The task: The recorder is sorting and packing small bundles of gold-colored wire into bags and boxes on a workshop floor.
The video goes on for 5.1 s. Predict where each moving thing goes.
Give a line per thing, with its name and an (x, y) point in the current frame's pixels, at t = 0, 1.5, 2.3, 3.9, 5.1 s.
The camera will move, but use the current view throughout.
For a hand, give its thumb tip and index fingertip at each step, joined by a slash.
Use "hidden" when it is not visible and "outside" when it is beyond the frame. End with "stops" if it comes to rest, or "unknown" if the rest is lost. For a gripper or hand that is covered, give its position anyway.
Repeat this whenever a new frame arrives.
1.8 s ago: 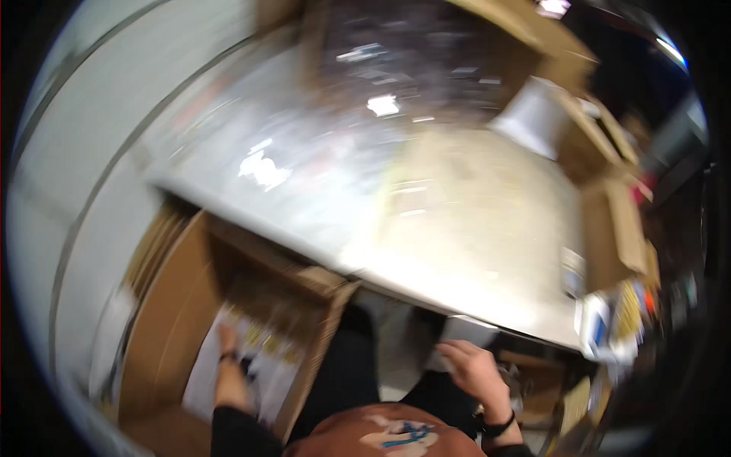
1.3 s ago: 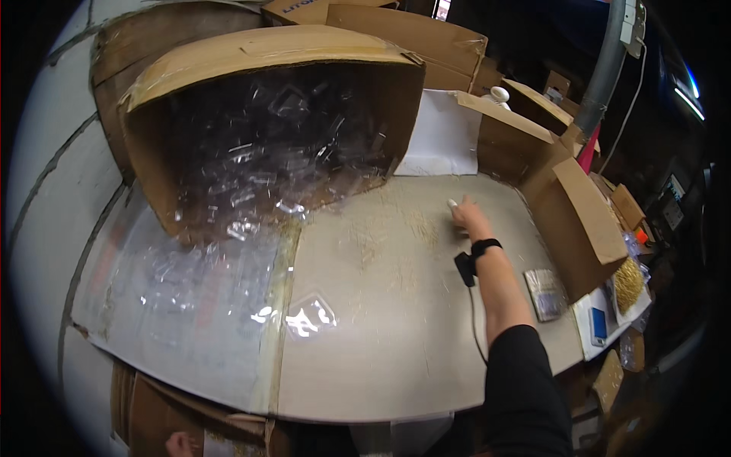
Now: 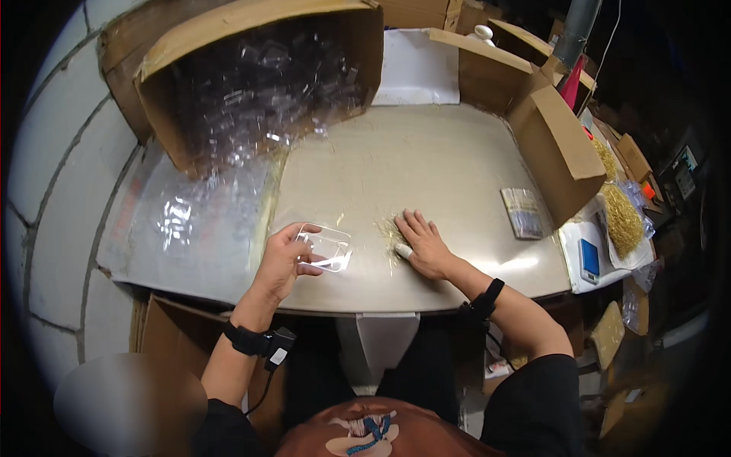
clear plastic case for gold wire pieces: (323, 248) (380, 376) (369, 391) (377, 388) (370, 392)
left hand: (306, 248)/(312, 238) (363, 352)/(381, 355) (366, 372)/(377, 371) (360, 371)/(372, 368) (363, 379)/(371, 374)
right hand: (399, 247)/(400, 217) (407, 380)/(397, 366) (387, 391)/(377, 376) (399, 391)/(399, 379) (382, 383)/(383, 379)

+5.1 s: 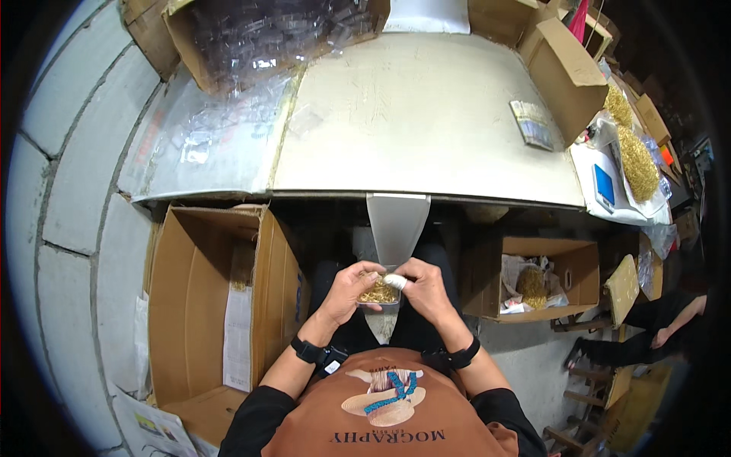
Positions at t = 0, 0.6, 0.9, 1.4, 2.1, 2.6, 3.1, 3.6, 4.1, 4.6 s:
clear plastic case for gold wire pieces: (379, 290) (340, 285) (341, 287) (357, 274) (360, 274) (388, 288) (394, 279) (383, 298) (377, 281) (382, 281)
left hand: (372, 274)/(381, 270) (334, 270)/(344, 271) (327, 273)/(341, 276) (341, 260)/(356, 263) (346, 257)/(361, 263) (376, 267)/(387, 270) (381, 259)/(397, 266) (375, 271)/(388, 282) (366, 258)/(385, 265) (370, 260)/(383, 262)
right hand: (392, 280)/(393, 276) (384, 117)/(382, 96) (343, 74)/(351, 59) (387, 150)/(371, 130) (384, 143)/(377, 119) (367, 173)/(372, 143) (429, 269)/(420, 255) (402, 279)/(397, 259) (398, 284)/(392, 269) (406, 268)/(402, 252)

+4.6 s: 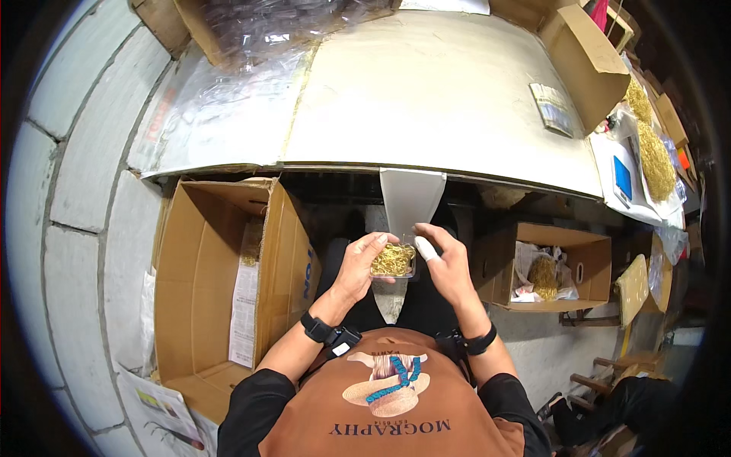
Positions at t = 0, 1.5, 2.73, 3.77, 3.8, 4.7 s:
clear plastic case for gold wire pieces: (393, 259) (394, 257) (393, 256) (359, 236) (355, 236) (240, 247)
left hand: (382, 237)/(395, 240) (384, 239)/(397, 237) (378, 237)/(395, 237) (340, 209)/(362, 214) (337, 207)/(359, 212) (230, 239)/(236, 236)
right hand: (418, 247)/(415, 231) (417, 257)/(414, 235) (414, 244)/(405, 227) (379, 256)/(371, 220) (376, 256)/(366, 220) (360, 261)/(342, 247)

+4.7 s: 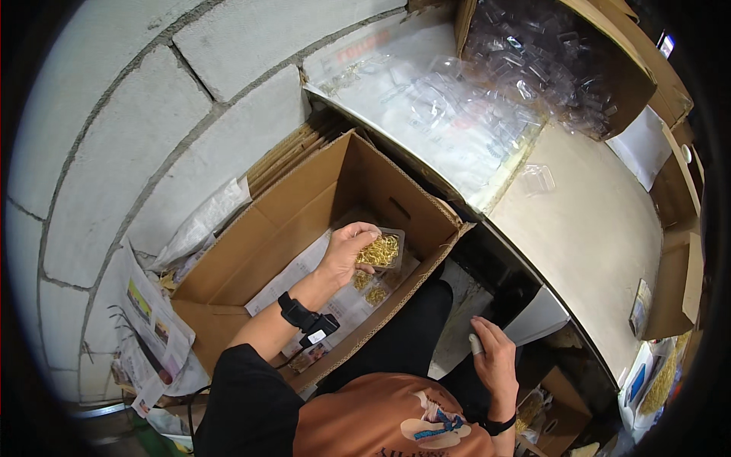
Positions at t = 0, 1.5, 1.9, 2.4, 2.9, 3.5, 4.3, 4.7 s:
clear plastic case for gold wire pieces: (379, 248) (400, 279) (398, 279) (391, 270) (335, 261) (362, 312) hidden hidden
left hand: (376, 234)/(381, 234) (388, 254)/(413, 259) (391, 257)/(407, 258) (382, 250)/(391, 252) (322, 247)/(332, 248) (354, 308)/(356, 306) (327, 265)/(331, 272) (342, 201)/(350, 193)
right hand: (479, 341)/(477, 322) (405, 307)/(409, 271) (405, 311)/(402, 278) (430, 313)/(427, 290) (510, 361)/(508, 339) (494, 377)/(496, 362) (466, 418)/(475, 403) (476, 412)/(485, 398)

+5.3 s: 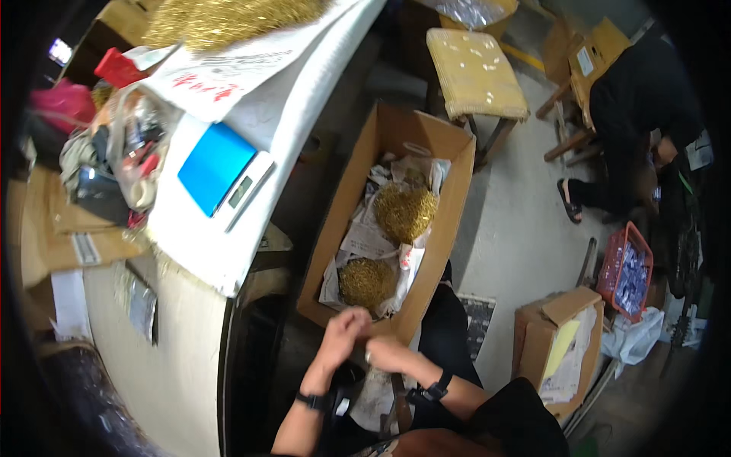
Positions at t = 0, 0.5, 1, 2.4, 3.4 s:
heap of gold wire on newspaper: (405, 211) (405, 211) (405, 211) (401, 217) (387, 233)
left hand: (362, 322)/(369, 319) (328, 304)/(321, 297) (329, 316)/(332, 312) (397, 258)/(391, 263) (371, 258)/(381, 255)
right hand: (370, 358)/(365, 349) (385, 262)/(391, 252) (379, 281)/(380, 281) (415, 196)/(421, 204) (391, 230)/(393, 214)

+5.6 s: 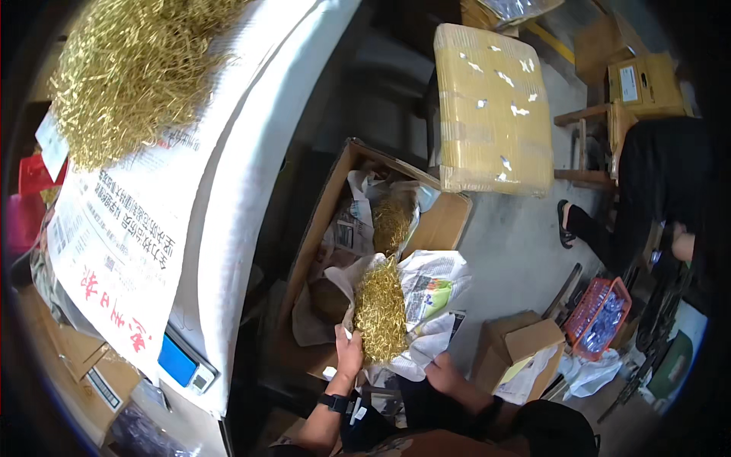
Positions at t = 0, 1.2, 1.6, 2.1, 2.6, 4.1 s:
heap of gold wire on newspaper: (382, 311) (387, 309) (391, 316) (404, 333) (375, 439) (172, 418)
left hand: (357, 334)/(355, 318) (363, 335)/(358, 312) (364, 340)/(352, 325) (366, 353)/(373, 346) outside/(314, 435) (201, 449)/(194, 445)
right hand: (420, 363)/(416, 353) (392, 235)/(390, 238) (386, 275)/(389, 286) (437, 308)/(421, 315) (439, 413)/(412, 392) (166, 365)/(143, 342)

